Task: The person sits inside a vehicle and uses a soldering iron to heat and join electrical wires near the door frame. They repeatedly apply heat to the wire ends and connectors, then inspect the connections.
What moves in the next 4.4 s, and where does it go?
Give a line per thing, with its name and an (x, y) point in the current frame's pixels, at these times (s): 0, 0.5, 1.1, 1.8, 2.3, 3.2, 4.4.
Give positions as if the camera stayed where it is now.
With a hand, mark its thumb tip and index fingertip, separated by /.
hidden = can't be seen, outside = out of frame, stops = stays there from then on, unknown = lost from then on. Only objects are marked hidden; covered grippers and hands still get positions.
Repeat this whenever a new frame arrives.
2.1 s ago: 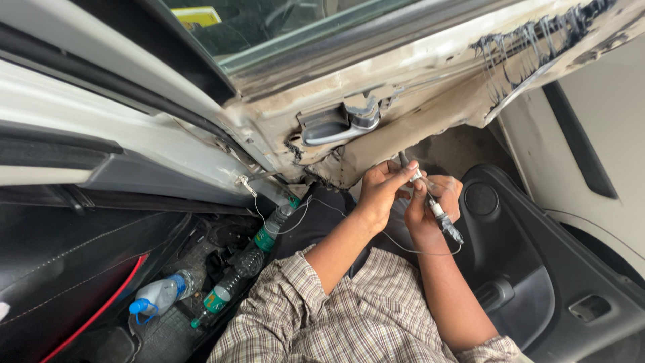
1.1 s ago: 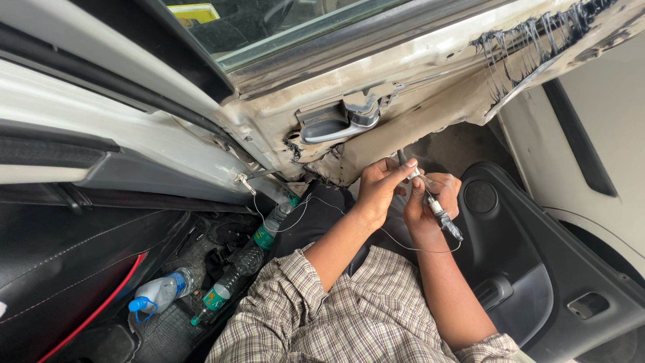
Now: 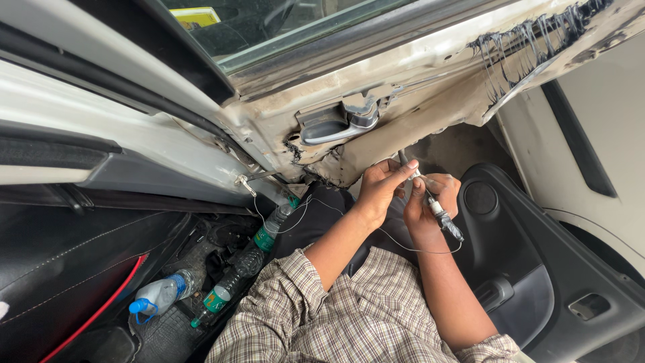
right hand: (415, 174)/(420, 181) (415, 175)/(419, 182) (413, 175)/(421, 184) (412, 176)/(420, 180) (414, 175)/(421, 179) (413, 176)/(422, 180) (431, 182)/(434, 187)

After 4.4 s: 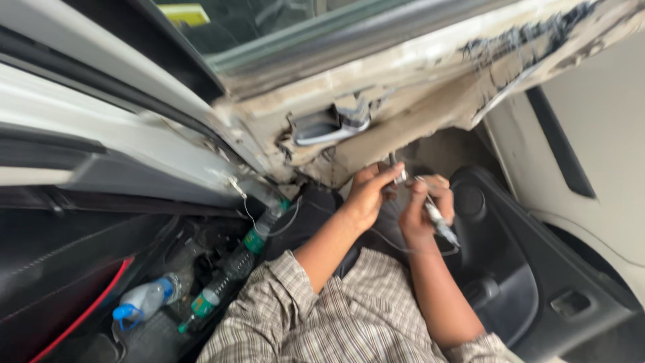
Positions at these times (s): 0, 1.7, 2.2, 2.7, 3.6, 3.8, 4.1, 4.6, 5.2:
pen-shaped test light probe with wire: (433, 213) hidden hidden hidden (509, 205) (492, 191) (476, 184) (454, 179) (452, 179)
white connector on gray cable: (400, 174) (412, 191) (412, 191) (412, 191) (412, 191) (403, 184) (400, 184) (410, 148) (413, 151)
left hand: (402, 167)/(399, 171) (248, 260)/(235, 237) (256, 268)/(242, 249) (266, 245)/(256, 229) (408, 175)/(395, 165) (406, 177)/(404, 169) (405, 171)/(403, 174) (404, 131)/(414, 135) (409, 132)/(413, 135)
right hand: (423, 181)/(426, 186) (629, 279)/(603, 251) outside/(644, 295) outside/(637, 297) (502, 164)/(462, 172) (475, 160)/(463, 168) (452, 164)/(451, 169) (435, 171)/(437, 155) (432, 168)/(434, 156)

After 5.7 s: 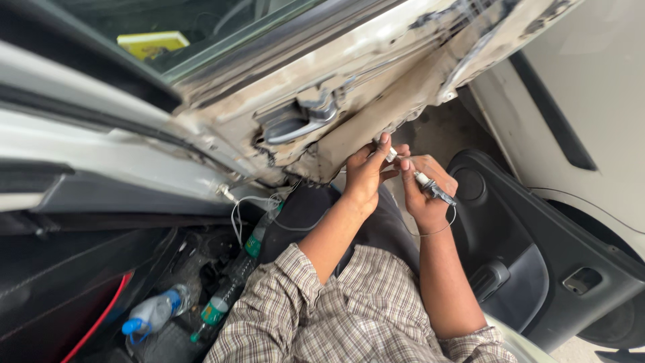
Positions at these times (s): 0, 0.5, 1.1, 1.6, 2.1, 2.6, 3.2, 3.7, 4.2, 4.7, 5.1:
pen-shaped test light probe with wire: (423, 180) (402, 183) (399, 165) (302, 249) (224, 347) hidden hidden hidden hidden hidden hidden
white connector on gray cable: (390, 154) (370, 165) hidden hidden hidden hidden (382, 191) (382, 191) (386, 169) (379, 170) (380, 171)
small black switch with white socket: hidden hidden hidden outside outside outside outside (423, 168) (417, 181) (402, 180) (399, 182)
left hand: (386, 137)/(395, 143) (362, 162)/(374, 163) (223, 284)/(219, 284) (201, 304)/(198, 312) outside outside (164, 361)/outside (312, 233)/(311, 223) (379, 167)/(391, 168) (370, 169)/(383, 170) (372, 170)/(382, 169)
right hand: (403, 160)/(404, 162) (378, 170)/(377, 168) (378, 153)/(371, 146) (296, 261)/(311, 251) outside/(236, 342) outside outside (416, 188)/(414, 172) (411, 194)/(414, 175) (394, 192)/(402, 172) (387, 192)/(396, 175)

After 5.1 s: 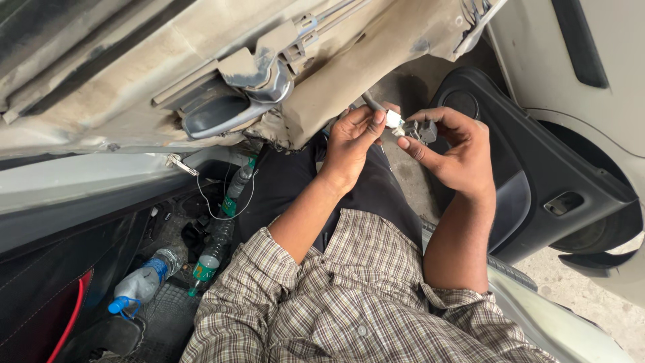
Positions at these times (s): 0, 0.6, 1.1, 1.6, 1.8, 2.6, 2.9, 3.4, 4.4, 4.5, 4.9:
white connector on gray cable: (393, 119) (387, 116) (393, 117) (385, 113) (378, 118) (361, 129) (368, 128) (370, 125) (379, 121) (379, 120) (382, 130)
small black switch with white socket: (417, 130) (410, 119) (414, 119) (402, 121) (394, 126) (377, 139) (384, 137) (387, 134) (393, 132) (393, 131) (397, 136)
left hand: (380, 115)/(392, 110) (381, 113)/(391, 106) (382, 110)/(394, 107) (371, 123)/(383, 122) (366, 128)/(375, 124) (358, 135)/(358, 147) stops
right hand: (401, 143)/(413, 121) (393, 132)/(404, 110) (395, 130)/(402, 109) (409, 116)/(395, 104) (419, 109)/(390, 104) (392, 127)/(364, 122) (405, 121)/(374, 119) (406, 126)/(371, 111) (411, 123)/(373, 103) (411, 123)/(373, 103) (405, 102)/(381, 124)

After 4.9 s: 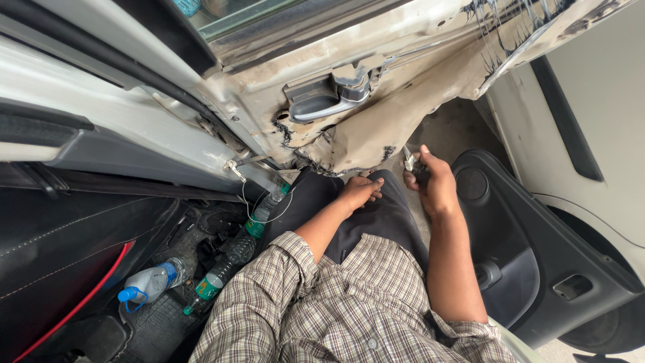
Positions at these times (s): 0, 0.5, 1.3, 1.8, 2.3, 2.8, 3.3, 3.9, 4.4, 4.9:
white connector on gray cable: (409, 161) (417, 170) (416, 165) (414, 169) (412, 167) (407, 165) (413, 154) (420, 154) (423, 152) (415, 162)
small black switch with white socket: (419, 171) (424, 178) (424, 174) (424, 177) (421, 177) (415, 176) (421, 165) (425, 170) (431, 165) (425, 173)
right hand: (427, 146)/(407, 162) (440, 143)/(417, 176) (443, 144)/(416, 174) (470, 151)/(412, 174) (467, 148)/(417, 181) (452, 145)/(408, 176) (442, 149)/(408, 163) (445, 171)/(406, 158) (451, 153)/(424, 165) (452, 148)/(415, 182)

